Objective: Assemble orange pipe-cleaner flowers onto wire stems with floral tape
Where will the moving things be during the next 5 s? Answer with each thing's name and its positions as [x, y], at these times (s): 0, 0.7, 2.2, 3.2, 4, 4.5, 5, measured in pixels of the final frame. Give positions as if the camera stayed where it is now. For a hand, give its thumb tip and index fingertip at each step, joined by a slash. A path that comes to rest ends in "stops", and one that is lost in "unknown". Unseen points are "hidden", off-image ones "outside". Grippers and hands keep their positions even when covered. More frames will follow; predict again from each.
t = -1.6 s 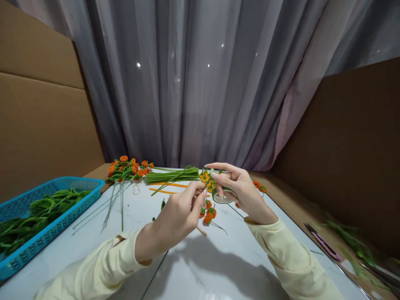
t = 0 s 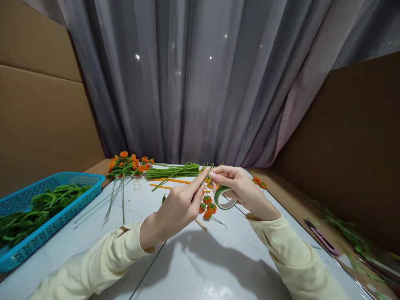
long green wire stem: [168, 238] [169, 233] [174, 234] [172, 237] [173, 237] [171, 238] [167, 238]
left hand: [203, 187]/[213, 166] [204, 185]/[209, 169] [203, 188]/[211, 169] [203, 191]/[215, 178] [204, 192]/[216, 180] [204, 194]/[215, 178] [200, 193]/[207, 183]

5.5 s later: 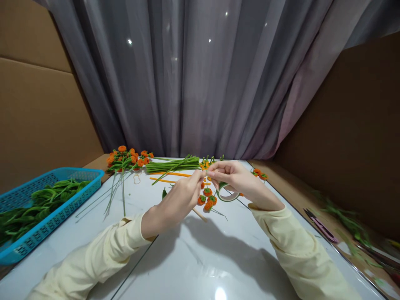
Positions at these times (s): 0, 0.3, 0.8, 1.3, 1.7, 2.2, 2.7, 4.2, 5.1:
green floral tape roll: [228, 191] [228, 190] [226, 190] [225, 189] [225, 189] [224, 191] [223, 191] [219, 196] [221, 182]
long green wire stem: [161, 232] [160, 233] [161, 233] [162, 232] [163, 232] [169, 230] [171, 231] [174, 231] [173, 227]
left hand: [200, 180]/[207, 182] [201, 181]/[208, 179] [200, 180]/[208, 174] [201, 176]/[207, 174] [202, 176]/[206, 177] [205, 175]/[206, 175] [204, 174]/[206, 174] [207, 176]/[213, 173] [204, 184]/[210, 186]
right hand: [206, 172]/[207, 178] [206, 173]/[207, 179] [206, 170]/[206, 175] [207, 169]/[209, 175] [207, 170]/[209, 175] [206, 168]/[209, 173] [206, 171]/[206, 177] [204, 173]/[205, 183] [218, 155]/[211, 158]

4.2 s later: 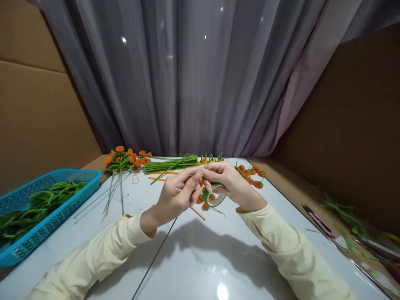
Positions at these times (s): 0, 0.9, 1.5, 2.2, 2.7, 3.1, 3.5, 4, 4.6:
green floral tape roll: [214, 194] [217, 180] [222, 179] [221, 183] [223, 176] [219, 180] [223, 174] [213, 187] [208, 187]
long green wire stem: [169, 230] [168, 227] [166, 224] [162, 223] [169, 222] [174, 222] [174, 223] [184, 224] [184, 222]
left hand: [202, 174]/[209, 172] [199, 183]/[206, 184] [210, 182]/[205, 182] [205, 176]/[209, 191] [204, 187]/[201, 191] [207, 181]/[205, 191] [210, 187]/[207, 195] [221, 152]/[205, 160] [222, 155]/[201, 159]
right hand: [199, 172]/[201, 182] [213, 153]/[206, 157] [220, 152]/[213, 157] [225, 157]/[215, 161] [225, 148]/[216, 155] [224, 152]/[211, 157] [224, 148]/[217, 156] [202, 162]/[205, 174] [205, 163]/[197, 164]

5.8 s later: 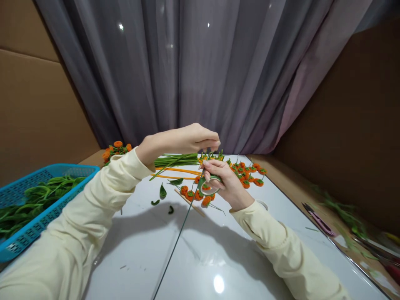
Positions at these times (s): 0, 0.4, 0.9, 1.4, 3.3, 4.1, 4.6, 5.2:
green floral tape roll: [209, 185] [209, 187] [204, 195] [200, 193] [196, 200] [195, 204] [194, 204] [190, 209]
long green wire stem: [184, 222] [183, 223] [188, 225] [178, 225] [179, 227] [179, 233] [180, 234] [174, 240]
left hand: [216, 144]/[214, 152] [203, 160]/[197, 169] [210, 166]/[196, 173] [207, 150]/[206, 150] unknown
right hand: [205, 163]/[201, 169] [203, 169]/[205, 176] [201, 172]/[200, 179] [193, 170]/[199, 180] [191, 180]/[190, 190] [188, 186]/[188, 193] [184, 189]/[186, 197] [184, 189]/[181, 196]

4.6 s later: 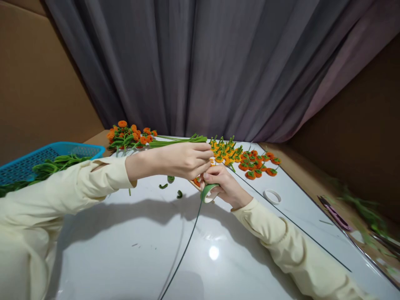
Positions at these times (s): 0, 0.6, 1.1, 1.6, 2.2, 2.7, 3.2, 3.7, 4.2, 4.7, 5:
green floral tape roll: [211, 193] [205, 196] [204, 195] [204, 196] [205, 195] [205, 198] [203, 196] [201, 197] [200, 197] stops
long green wire stem: [196, 223] [187, 226] [181, 225] [182, 223] [187, 225] [190, 226] [186, 229] [184, 233] [179, 233] stops
left hand: [207, 166]/[199, 170] [201, 167]/[203, 168] [196, 163]/[195, 164] unknown
right hand: [201, 175]/[201, 184] [198, 175]/[194, 182] [197, 173]/[193, 182] [198, 173]/[195, 183] [198, 175]/[197, 184] [198, 178]/[196, 186] [195, 178]/[194, 186] [194, 178]/[193, 185] [194, 178]/[191, 184] [193, 180]/[191, 185] [192, 179]/[191, 188]

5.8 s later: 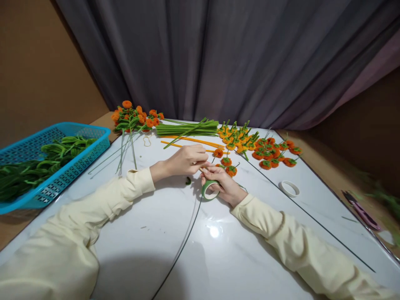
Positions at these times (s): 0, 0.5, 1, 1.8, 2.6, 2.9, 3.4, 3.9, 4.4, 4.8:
long green wire stem: [193, 227] [185, 226] [185, 223] [180, 224] stops
orange flower sprig with leaves: [126, 120] [126, 120] [126, 120] [126, 120] hidden hidden [128, 97] [146, 172] stops
left hand: [208, 160]/[197, 167] [214, 160]/[204, 165] [210, 149]/[205, 161] [176, 99]/[175, 106] unknown

